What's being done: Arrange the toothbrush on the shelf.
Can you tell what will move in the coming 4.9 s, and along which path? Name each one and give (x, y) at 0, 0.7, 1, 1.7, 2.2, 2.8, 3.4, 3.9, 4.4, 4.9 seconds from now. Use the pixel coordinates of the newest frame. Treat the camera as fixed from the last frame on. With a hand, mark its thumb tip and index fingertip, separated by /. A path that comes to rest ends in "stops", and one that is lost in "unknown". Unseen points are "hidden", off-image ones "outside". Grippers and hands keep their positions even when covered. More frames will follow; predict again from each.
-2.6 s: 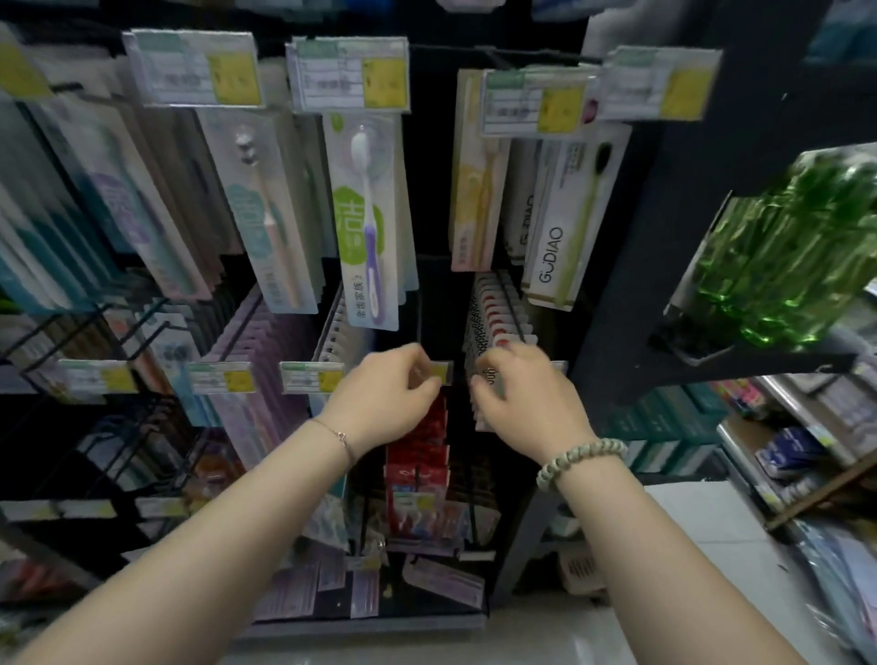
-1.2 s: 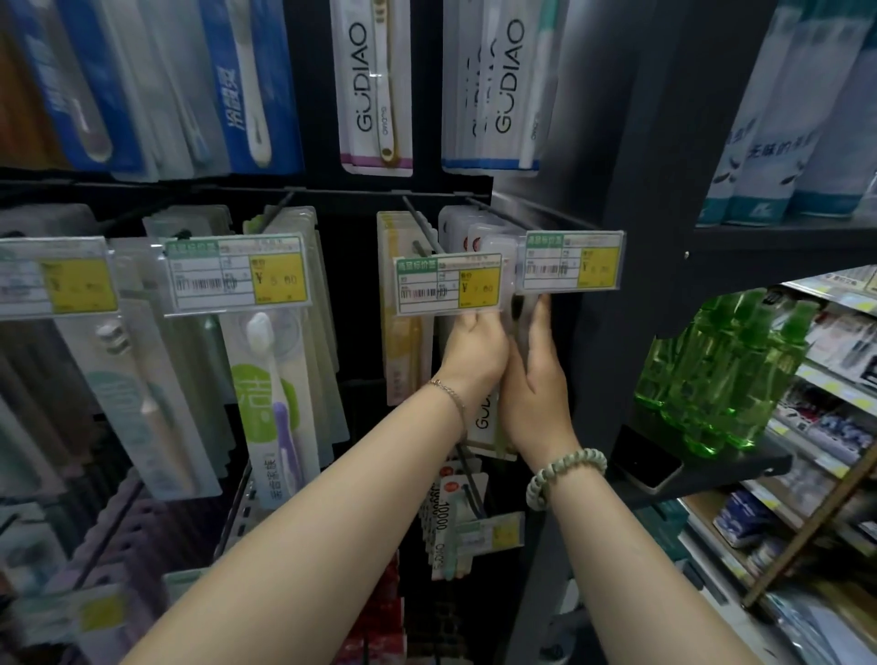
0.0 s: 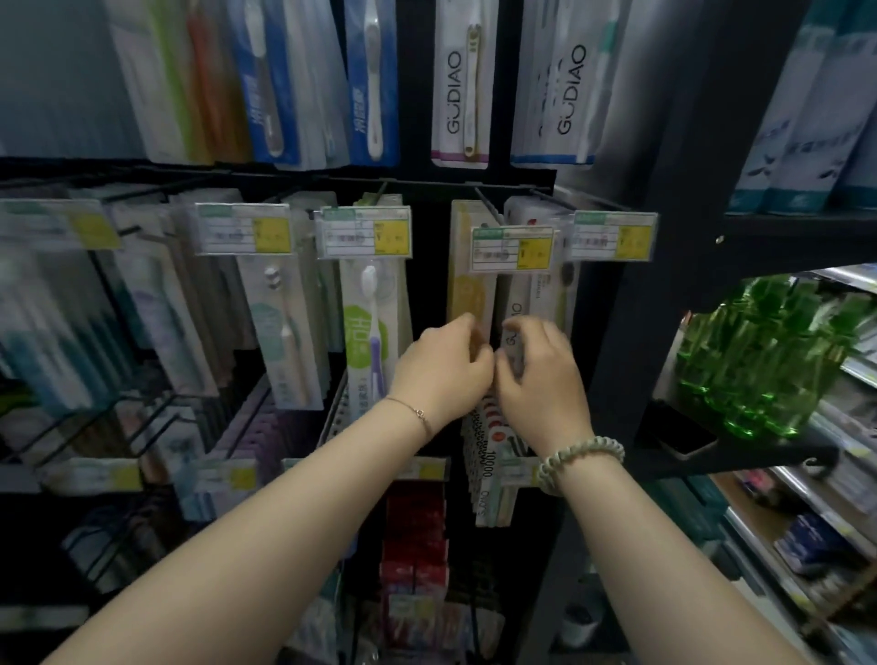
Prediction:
pink toothbrush packs with pale teal label: (285, 333) (285, 333) (287, 305) (315, 296) (299, 298) stops
teal and white twin toothbrush packs: (48, 329) (48, 329) (48, 329) (48, 329) (48, 329) (48, 329) (51, 320) (79, 298) (105, 292) (89, 298)
left hand: (491, 338)/(486, 342) (277, 340)/(262, 322) (263, 299)/(238, 254) (285, 268)/(292, 250) (259, 293)/(270, 293) (89, 334)/(94, 342) outside (28, 314)/outside (47, 305)/(51, 249) (11, 314)/(24, 296)
right hand: (500, 349)/(503, 325) (306, 342)/(306, 301) (256, 317)/(300, 253) (286, 297)/(295, 246) (275, 306)/(287, 288) (104, 334)/(116, 322) (7, 339)/(13, 266) (35, 312)/(60, 251) (65, 298)/(66, 268) (47, 316)/(75, 278)

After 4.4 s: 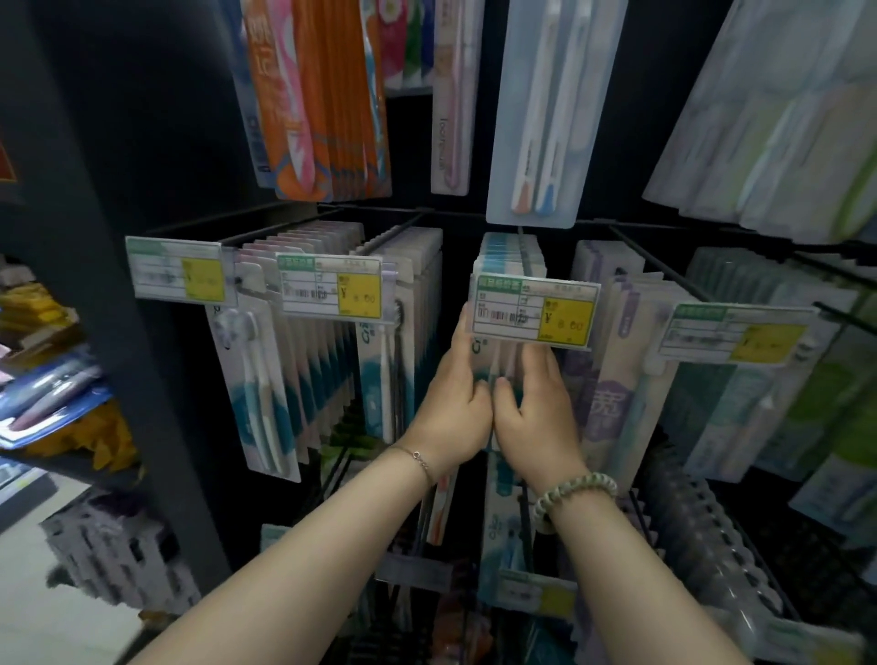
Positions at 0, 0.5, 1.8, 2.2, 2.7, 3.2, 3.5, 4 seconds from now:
pale pink toothbrush packs with purple label: (628, 398) (628, 398) (626, 396) (610, 379) (599, 380) stops
left hand: (482, 381)/(480, 314) (469, 395)/(466, 370) (621, 414)/(604, 330) (613, 381)/(642, 356) (602, 402)/(574, 350) (696, 567)/(699, 541) (757, 641)/(755, 619) outside
right hand: (503, 375)/(499, 338) (509, 402)/(528, 355) (646, 447)/(715, 356) (623, 403)/(638, 329) (676, 432)/(682, 362) (733, 584)/(718, 529) (810, 661)/(787, 611) outside

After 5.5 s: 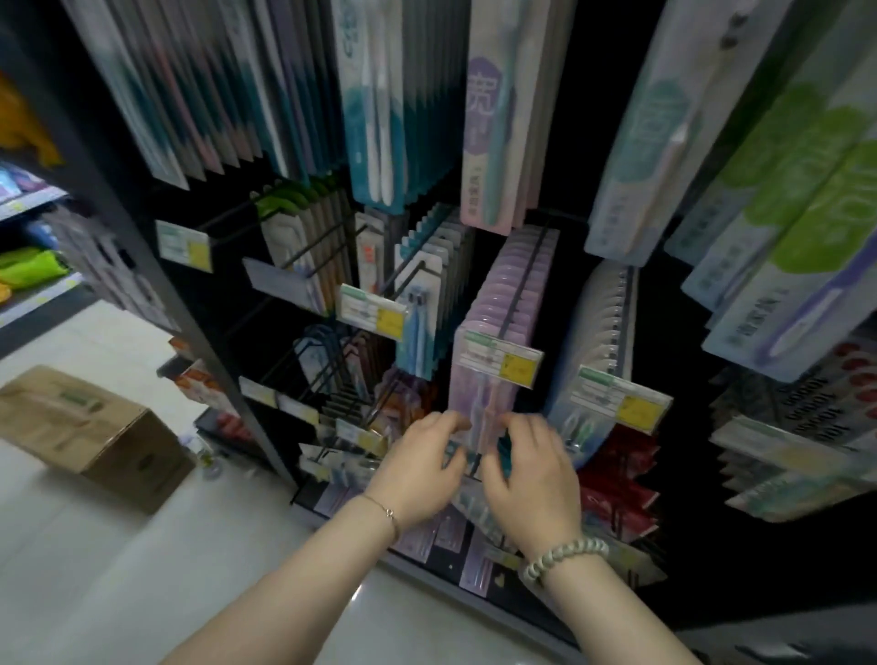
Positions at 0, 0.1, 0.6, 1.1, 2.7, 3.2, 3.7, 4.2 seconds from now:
purple toothbrush packs with green label: (815, 261) (815, 261) (815, 261) (815, 261) (831, 215) (811, 216) (794, 218) (789, 220)
left hand: (464, 442)/(473, 419) (436, 436)/(443, 417) (379, 388)/(374, 394) (466, 299)/(470, 279) (860, 37)/outside unknown
right hand: (491, 452)/(496, 427) (464, 445)/(469, 422) (382, 376)/(389, 374) (484, 301)/(497, 295) outside unknown

